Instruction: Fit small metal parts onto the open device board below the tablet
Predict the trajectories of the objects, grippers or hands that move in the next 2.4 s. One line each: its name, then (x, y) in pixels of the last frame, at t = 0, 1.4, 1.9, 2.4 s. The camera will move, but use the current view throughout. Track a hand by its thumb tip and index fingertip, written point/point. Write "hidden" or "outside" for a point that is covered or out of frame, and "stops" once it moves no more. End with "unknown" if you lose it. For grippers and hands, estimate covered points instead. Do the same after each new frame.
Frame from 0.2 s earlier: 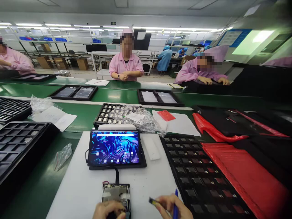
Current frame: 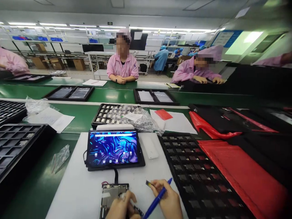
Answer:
blue pen: (157, 200) (159, 209) (158, 209) (156, 212)
small metal-shielded circuit board: (138, 210) hidden hidden (136, 203)
right hand: (151, 185)/(156, 189) (141, 189)/(146, 202) (143, 189)/(149, 205) (148, 196)/(143, 190)

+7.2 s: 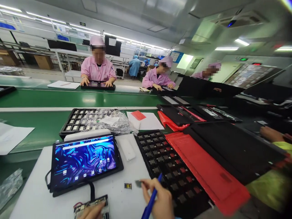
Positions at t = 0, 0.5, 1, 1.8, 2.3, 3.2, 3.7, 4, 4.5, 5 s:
blue pen: (152, 199) (143, 200) (135, 200) (121, 209) (123, 206) (121, 208) (121, 208) (119, 208) (126, 202) (126, 203)
small black and yellow card tray: (128, 186) (128, 186) (127, 193) (108, 210) (110, 209) (108, 210) (108, 213) hidden hidden hidden
small metal-shielded circuit board: (139, 183) (119, 194) (96, 206) (101, 214) (104, 213) (103, 214) (104, 216) outside (108, 208) (113, 202)

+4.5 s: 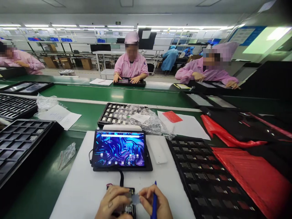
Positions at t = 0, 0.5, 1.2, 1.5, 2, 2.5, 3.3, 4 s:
left hand: outside/(129, 202) outside/(132, 196) (134, 214)/(135, 196) (132, 215)/(133, 195) (127, 202)/(131, 198) (126, 201)/(130, 198) stops
right hand: (140, 195)/(147, 200) (142, 194)/(147, 201) (143, 195)/(145, 201) (143, 193)/(145, 201) (146, 191)/(148, 198) (145, 191)/(147, 198) (144, 191)/(145, 197) (143, 190)/(144, 197)

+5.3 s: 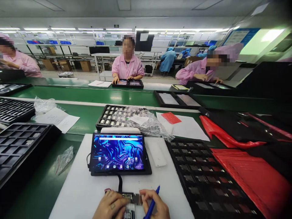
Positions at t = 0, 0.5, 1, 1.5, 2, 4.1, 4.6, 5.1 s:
blue pen: (152, 204) (153, 204) (153, 205) (154, 206) (149, 206) (169, 213) (170, 207) (177, 218)
small metal-shielded circuit board: (137, 199) (138, 199) (138, 199) (138, 199) (138, 199) (137, 218) (144, 212) (144, 211)
left hand: (125, 204)/(129, 202) (125, 205)/(129, 204) (125, 205)/(129, 203) (124, 204)/(129, 202) (124, 201)/(128, 204) (133, 215)/(136, 218) (140, 211)/(142, 194) unknown

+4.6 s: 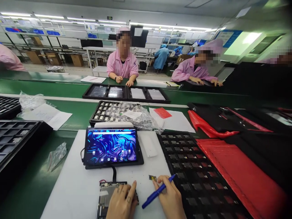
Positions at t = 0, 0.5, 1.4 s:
blue pen: (159, 191) (164, 199) (171, 200)
right hand: (155, 180)/(158, 186) (152, 181)/(146, 187) (159, 184)/(148, 192)

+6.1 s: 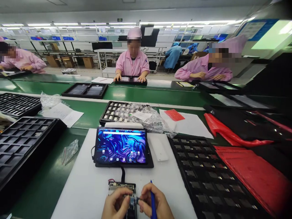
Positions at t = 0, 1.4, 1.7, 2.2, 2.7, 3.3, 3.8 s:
blue pen: (153, 201) (154, 205) (156, 206) (159, 208) (160, 205) (154, 202) (154, 202)
small metal-shielded circuit board: (133, 200) (132, 199) (135, 203) (138, 214) (142, 195) (139, 190) (139, 190)
left hand: (128, 196)/(131, 196) (131, 197)/(133, 196) (133, 201)/(134, 200) unknown
right hand: (135, 203)/(142, 196) (137, 206)/(139, 193) (140, 203)/(147, 202) (142, 210)/(149, 211) (143, 201)/(150, 203) (143, 191)/(147, 195) (143, 190)/(146, 195)

